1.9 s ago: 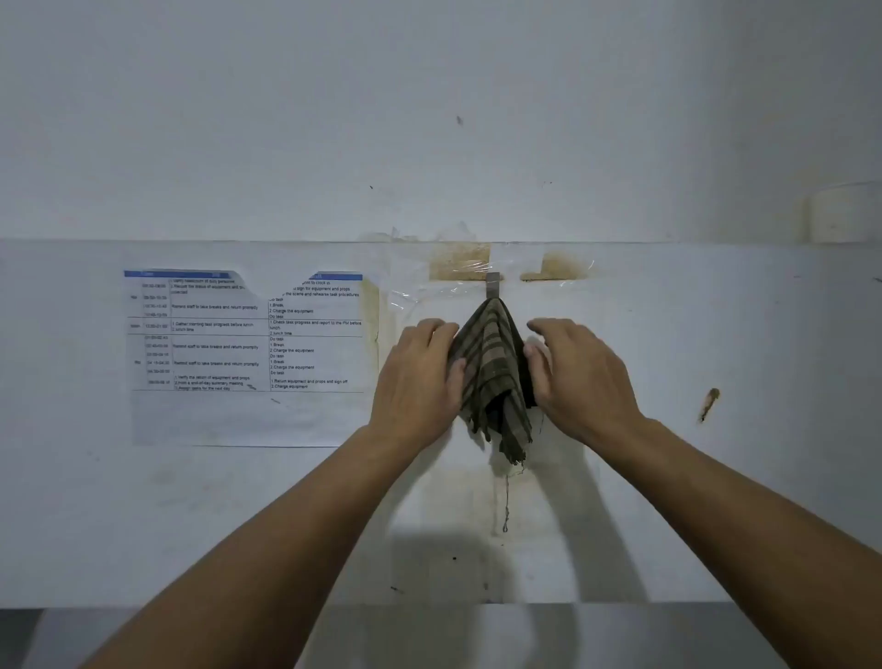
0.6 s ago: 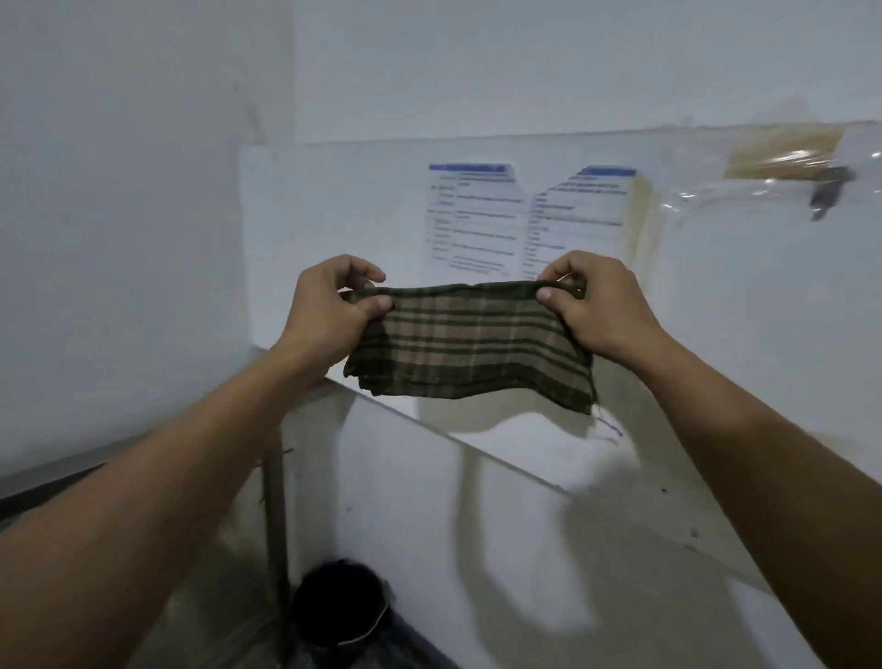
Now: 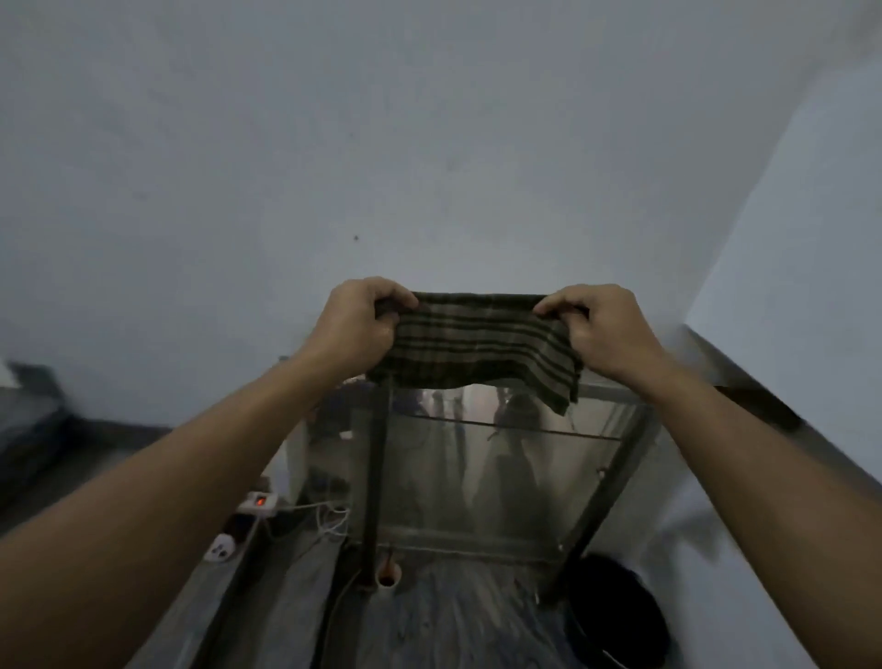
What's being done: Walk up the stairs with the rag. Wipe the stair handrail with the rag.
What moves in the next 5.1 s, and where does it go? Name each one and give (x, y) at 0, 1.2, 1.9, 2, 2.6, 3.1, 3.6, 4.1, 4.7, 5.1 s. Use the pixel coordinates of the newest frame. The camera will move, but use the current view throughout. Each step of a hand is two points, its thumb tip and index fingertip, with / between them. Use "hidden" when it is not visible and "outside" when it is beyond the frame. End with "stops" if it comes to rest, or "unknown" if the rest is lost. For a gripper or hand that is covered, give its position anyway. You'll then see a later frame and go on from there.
green plaid rag: (475, 341) outside hidden hidden hidden hidden hidden hidden hidden hidden
right hand: (565, 312)/(536, 312) outside unknown

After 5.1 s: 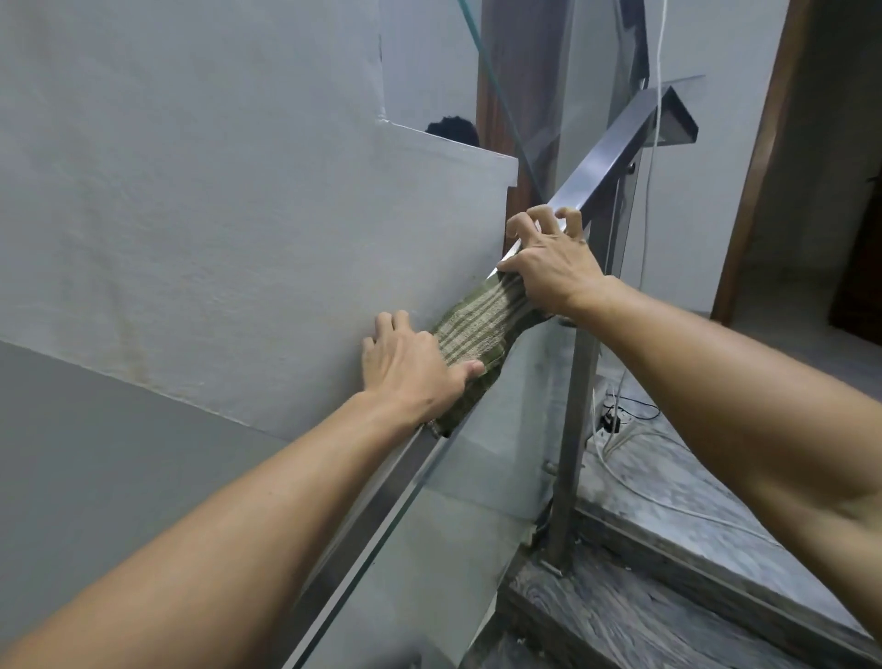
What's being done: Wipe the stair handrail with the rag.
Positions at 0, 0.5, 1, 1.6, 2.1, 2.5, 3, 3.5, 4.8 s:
green plaid rag: (477, 331) (489, 317) (484, 317) (408, 426) (230, 666) outside outside hidden hidden
left hand: (479, 357)/(423, 354) (491, 349)/(475, 300) (488, 354)/(468, 303) (406, 478)/(384, 408) outside/(170, 636) outside outside unknown
right hand: (517, 273)/(501, 269) (508, 289)/(514, 269) (508, 306)/(490, 264) (431, 414)/(405, 359) (275, 639)/(255, 554) outside outside unknown

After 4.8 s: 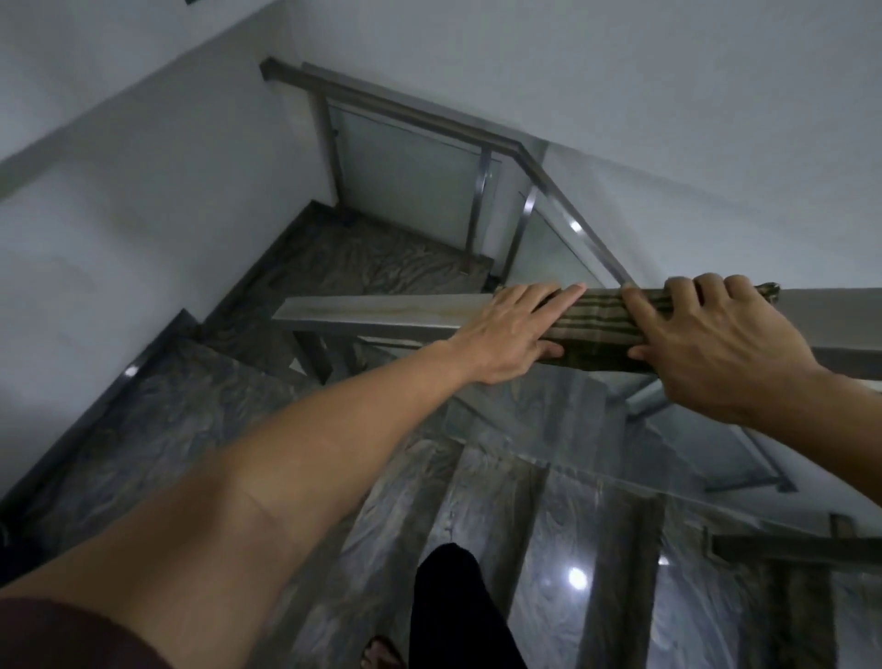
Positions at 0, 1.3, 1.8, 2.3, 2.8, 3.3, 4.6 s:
green plaid rag: (601, 327) (310, 317) (302, 315) (288, 310) (285, 312) (287, 320) (310, 349)
left hand: (557, 343)/(573, 280) (300, 330)/(307, 292) (285, 328)/(300, 292) (263, 318)/(292, 288) (285, 317)/(306, 300) (293, 322)/(314, 311) (316, 335)/(328, 344)
right hand: (631, 344)/(638, 279) (303, 324)/(325, 293) (305, 324)/(328, 300) (291, 326)/(314, 302) (271, 328)/(282, 301) (276, 322)/(268, 320) (302, 348)/(313, 364)

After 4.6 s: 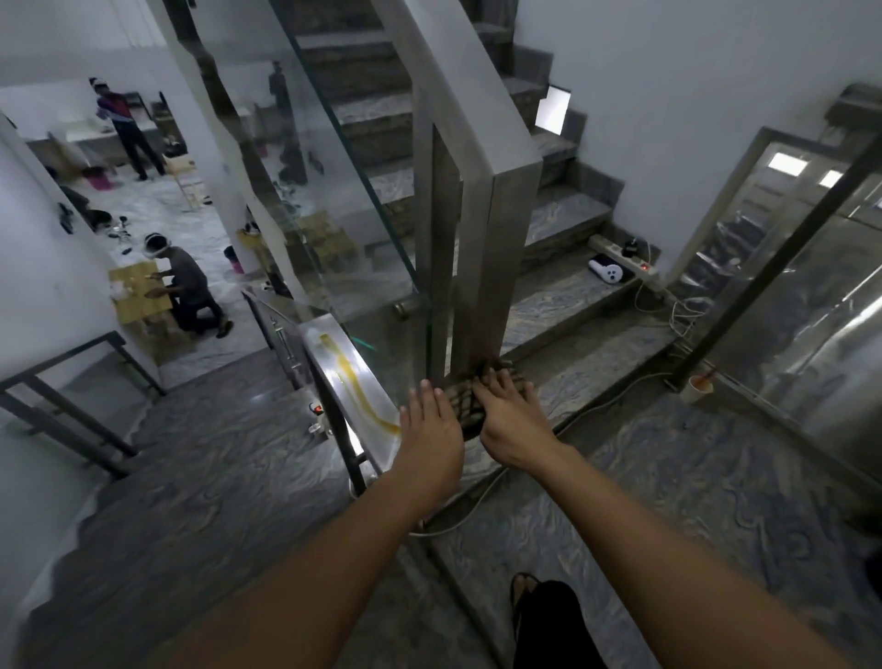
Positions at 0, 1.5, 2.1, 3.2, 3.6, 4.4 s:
green plaid rag: (469, 406) (435, 422) (395, 414) (342, 360) (340, 356) (417, 429)
left hand: (446, 444)/(433, 384) (412, 428)/(390, 384) (371, 401)/(358, 364) (333, 328)/(335, 308) (321, 334)/(318, 315) (393, 434)/(373, 400)
right hand: (484, 421)/(475, 374) (471, 445)/(467, 381) (430, 458)/(413, 405) (331, 404)/(332, 362) (337, 411)/(331, 367) (456, 451)/(439, 411)

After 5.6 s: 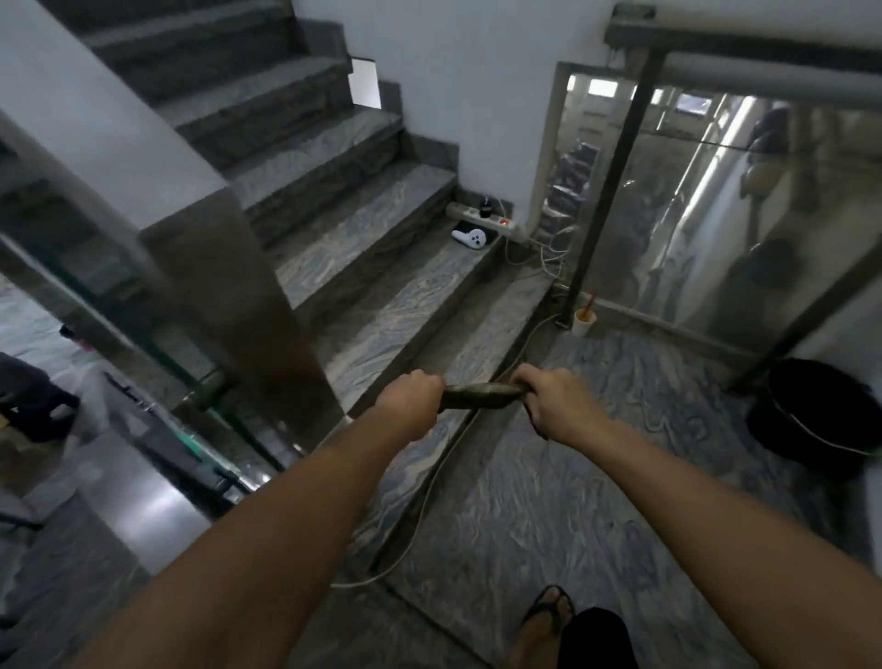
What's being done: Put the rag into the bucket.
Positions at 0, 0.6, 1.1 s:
green plaid rag: (481, 396) (657, 264) (795, 236)
left hand: (434, 401)/(438, 395) (625, 253)/(622, 254) (762, 218)/(761, 219)
right hand: (526, 391)/(514, 387) (696, 265)/(689, 265) (830, 245)/(827, 244)

